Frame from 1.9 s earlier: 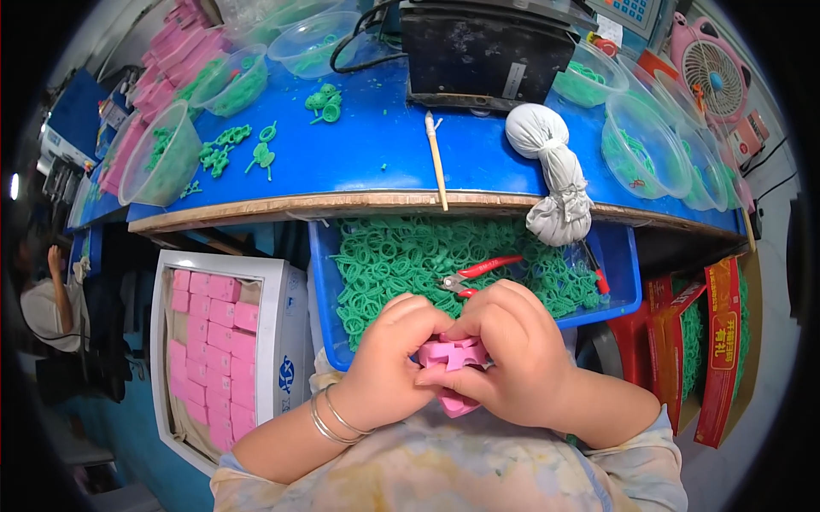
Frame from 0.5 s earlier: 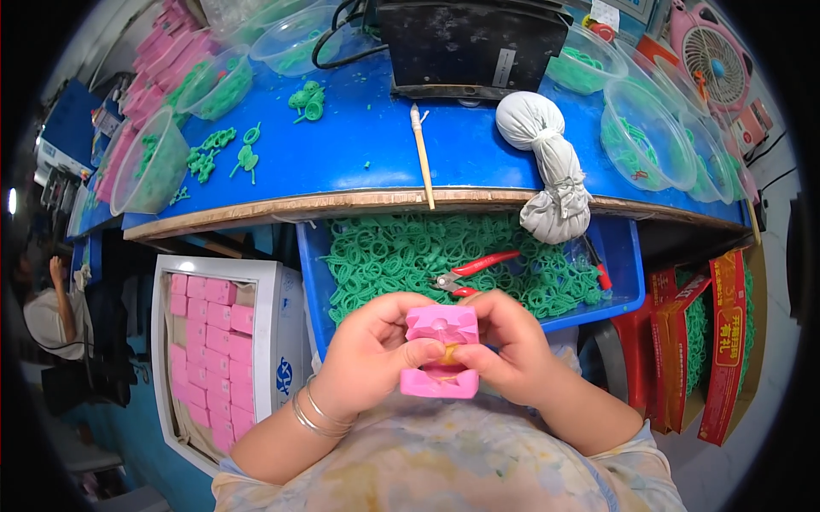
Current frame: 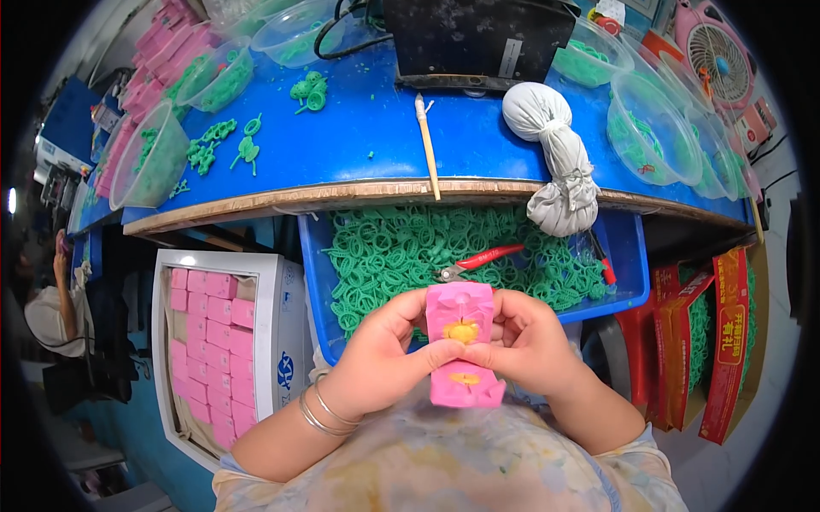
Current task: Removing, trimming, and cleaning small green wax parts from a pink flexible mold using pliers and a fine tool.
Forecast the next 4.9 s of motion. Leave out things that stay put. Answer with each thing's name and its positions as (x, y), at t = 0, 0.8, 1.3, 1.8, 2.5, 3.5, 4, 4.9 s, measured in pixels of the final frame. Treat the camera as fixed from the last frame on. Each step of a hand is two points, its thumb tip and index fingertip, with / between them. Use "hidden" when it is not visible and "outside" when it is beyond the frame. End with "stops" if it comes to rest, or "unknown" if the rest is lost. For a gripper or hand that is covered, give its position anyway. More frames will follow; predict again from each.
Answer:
pink rubber mold: (463, 346) (454, 363) (449, 372) (443, 376) (438, 372) (257, 326) hidden hidden
pink rubber mold: hidden hidden hidden hidden hidden outside (446, 325) (171, 320)
clear plastic plate: hidden hidden hidden hidden hidden (485, 11) (392, 292) (373, 301)
left hand: (458, 344)/(459, 302) (458, 354)/(476, 309) (429, 380)/(469, 315) (416, 416)/(472, 338) (415, 429)/(434, 351) (365, 379)/(266, 230) (424, 383)/(408, 292) (189, 321)/(160, 310)
right hand: (461, 353)/(461, 325) (459, 354)/(457, 326) (467, 397)/(471, 377) (461, 396)/(467, 388) (443, 401)/(451, 335) (586, 41)/(521, 49) (478, 391)/(430, 344) (458, 384)/(418, 319)

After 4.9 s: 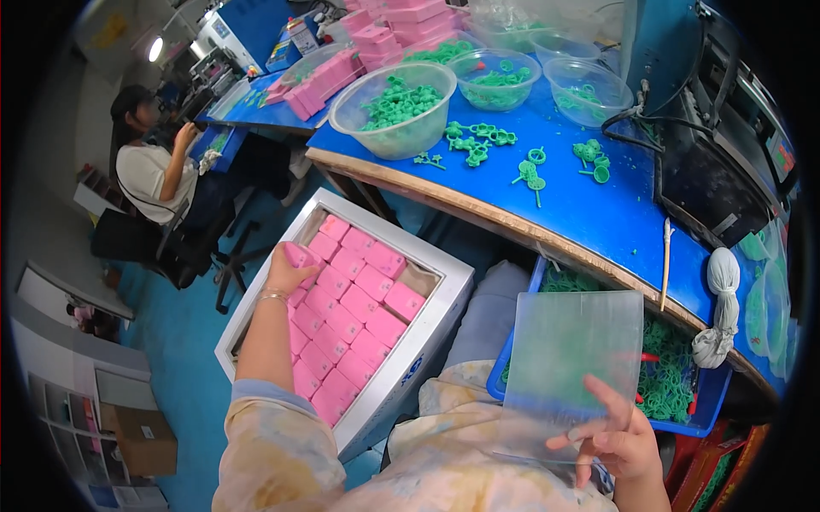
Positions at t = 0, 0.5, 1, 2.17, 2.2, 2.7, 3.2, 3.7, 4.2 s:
pink rubber mold: hidden hidden (601, 400) (758, 120) (758, 120) hidden hidden hidden hidden
pink rubber mold: (404, 301) (404, 301) (404, 301) (404, 301) (404, 301) (404, 301) (406, 300) (514, 330) (615, 376)
clear plastic plate: (574, 358) (555, 380) (572, 398) (747, 151) stops
thin wooden stick tool: (666, 265) (666, 265) (666, 265) (666, 265) (666, 265) (666, 265) (666, 265) (666, 246) (702, 269)
left hand: (316, 269)/(287, 242) (318, 267)/(287, 244) (561, 409)/(594, 413) (528, 342)/(527, 303) (527, 343)/(527, 303) (384, 243)/(386, 227) (382, 302)/(401, 281) (468, 348)/(479, 308) (586, 403)/(603, 353)
right hand: (597, 444)/(585, 384) (585, 447)/(572, 384) (557, 454)/(541, 432) (782, 210)/(763, 203) (781, 207)/(762, 207) (781, 201)/(767, 204) (778, 199)/(763, 205) (661, 285)/(667, 271) (665, 336)/(675, 334)

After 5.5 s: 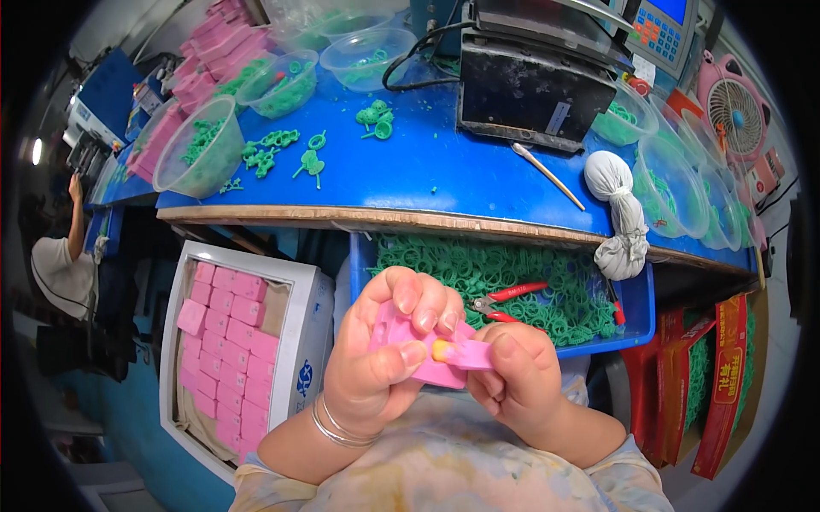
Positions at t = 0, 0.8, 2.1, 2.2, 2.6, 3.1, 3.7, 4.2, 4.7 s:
pink rubber mold: (413, 348) (431, 353) (481, 359) (477, 358) (474, 372) (491, 369) (436, 366) (439, 362) (422, 321)
pink and yellow mold insert: (461, 353) hidden (525, 212) stops
green wax ring: hidden hidden hidden hidden (478, 372) (462, 363) (443, 352) (445, 345) (461, 356)
left hand: (422, 350)/(400, 302) (441, 370)/(428, 326) (482, 399)/(470, 293) (480, 385)/(466, 292) (471, 380)/(465, 315) (489, 384)/(472, 316) (375, 293)/(453, 312) (391, 294)/(451, 310) (429, 363)/(387, 259)
right hand: (498, 329)/(492, 386) (519, 231)/(524, 194) (500, 363)/(468, 352) (496, 376)/(471, 355) (508, 388)/(481, 379) (541, 342)/(476, 333) (466, 356)/(460, 324) (465, 352)/(467, 317) (457, 369)/(464, 350)

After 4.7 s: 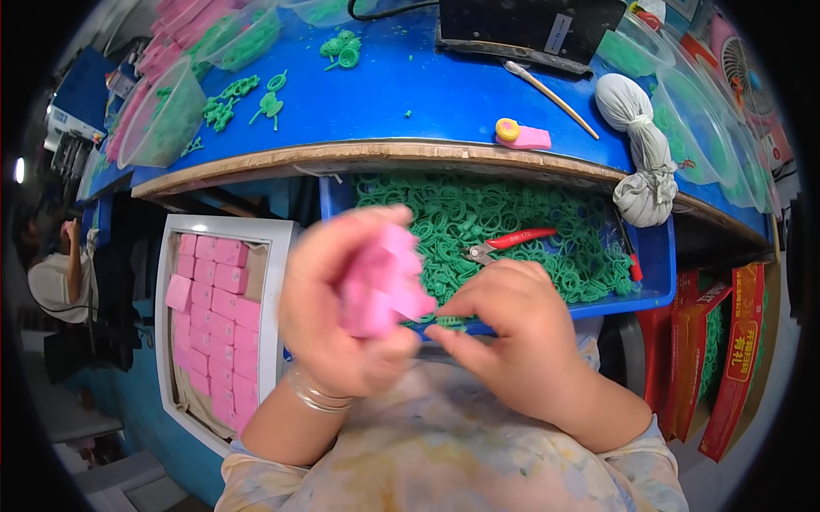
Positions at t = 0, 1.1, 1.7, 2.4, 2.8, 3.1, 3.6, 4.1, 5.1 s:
pink rubber mold: (383, 282) (429, 357) (433, 356) (413, 274) (246, 24) (426, 269) (379, 294) (441, 315) (447, 321)
pink and yellow mold insert: (523, 134) (523, 134) (523, 134) (523, 134) (523, 134) (523, 134) (523, 134) (523, 134) (455, 300)
green wax ring: (450, 321) (449, 312) (430, 321) hidden hidden hidden hidden hidden hidden
left hand: (386, 345)/(340, 202) (434, 328)/(445, 293) (448, 327)/(442, 302) (444, 330)/(459, 311) outside (345, 99)/(411, 137) (307, 198)/(403, 229) (431, 292)/(439, 268) (411, 302)/(421, 282)
right hand: (446, 337)/(453, 314) (480, 324)/(486, 302) (469, 321)/(470, 305) (467, 293)/(478, 305) (470, 285)/(495, 308) (481, 337)/(522, 256) (432, 425)/(445, 378) (450, 300)/(467, 264) (500, 324)/(485, 285)

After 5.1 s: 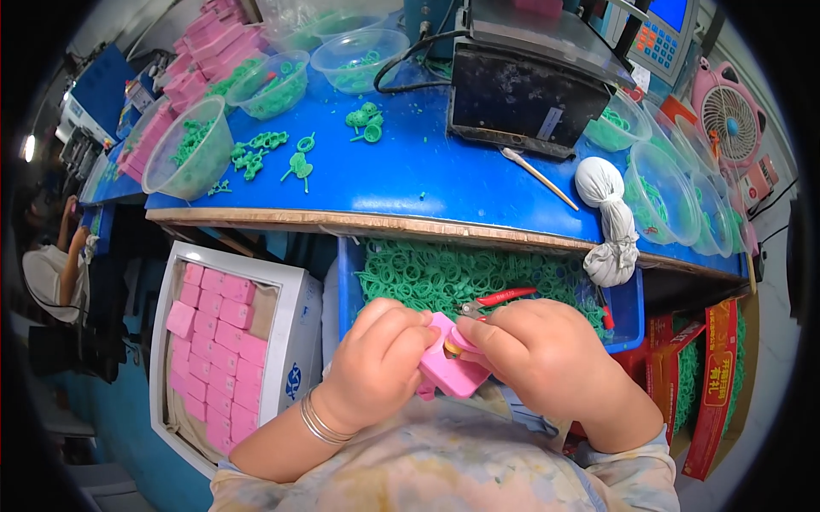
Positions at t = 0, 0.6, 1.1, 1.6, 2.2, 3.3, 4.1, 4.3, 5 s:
pink rubber mold: (450, 361) (456, 383) (470, 408) (477, 355) (482, 363) (474, 375) (480, 375) (478, 373) (459, 349)
pink and yellow mold insert: (463, 343) (464, 353) (497, 377) hidden hidden hidden hidden hidden hidden
left hand: (419, 346)/(430, 330) (441, 365)/(453, 339) (483, 412)/(490, 384) (473, 343)/(465, 320) (471, 358)/(478, 333) (477, 379)/(469, 341) (472, 376)/(472, 339) (466, 370)/(471, 334) (455, 335)/(451, 310)
right hand: (491, 364)/(481, 334) (480, 368)/(494, 350) (485, 331)/(485, 368) (503, 341)/(492, 317) (482, 373)/(482, 343) (492, 360)/(488, 336) (489, 356)/(503, 348) (484, 353)/(494, 341) (483, 343)/(477, 319)

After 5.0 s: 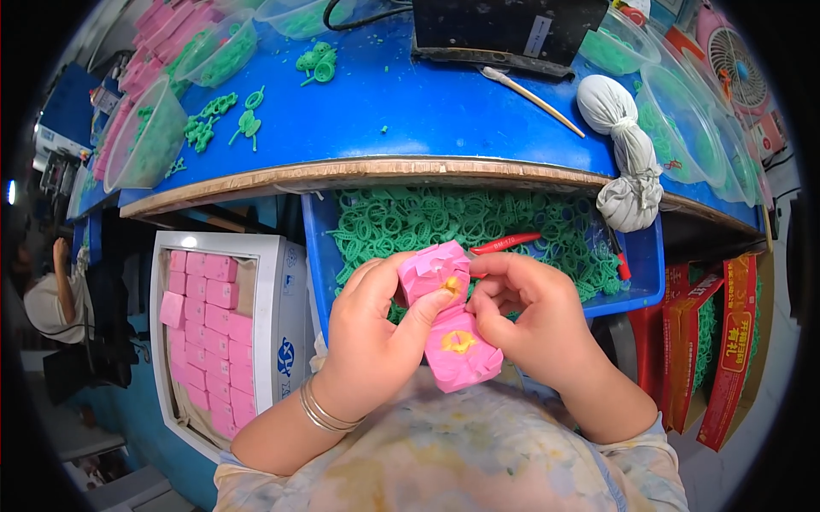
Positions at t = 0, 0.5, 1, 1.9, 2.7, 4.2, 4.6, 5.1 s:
pink rubber mold: (448, 315) (445, 312) (444, 321) (449, 349) (457, 361) (458, 350) (433, 329) (450, 373)
left hand: (443, 299)/(434, 268) (434, 285)/(437, 262) (429, 297)/(432, 269) (440, 335)/(430, 290) (466, 379)/(468, 307) (464, 328)/(459, 303) (428, 320)/(454, 272) (453, 413)/(479, 325)
right hand: (479, 304)/(469, 276) (456, 316)/(458, 297) (467, 340)/(466, 314) (520, 287)/(539, 298) (470, 345)/(476, 315) (467, 344)/(471, 304) (476, 380)/(485, 330) (478, 382)/(492, 358)

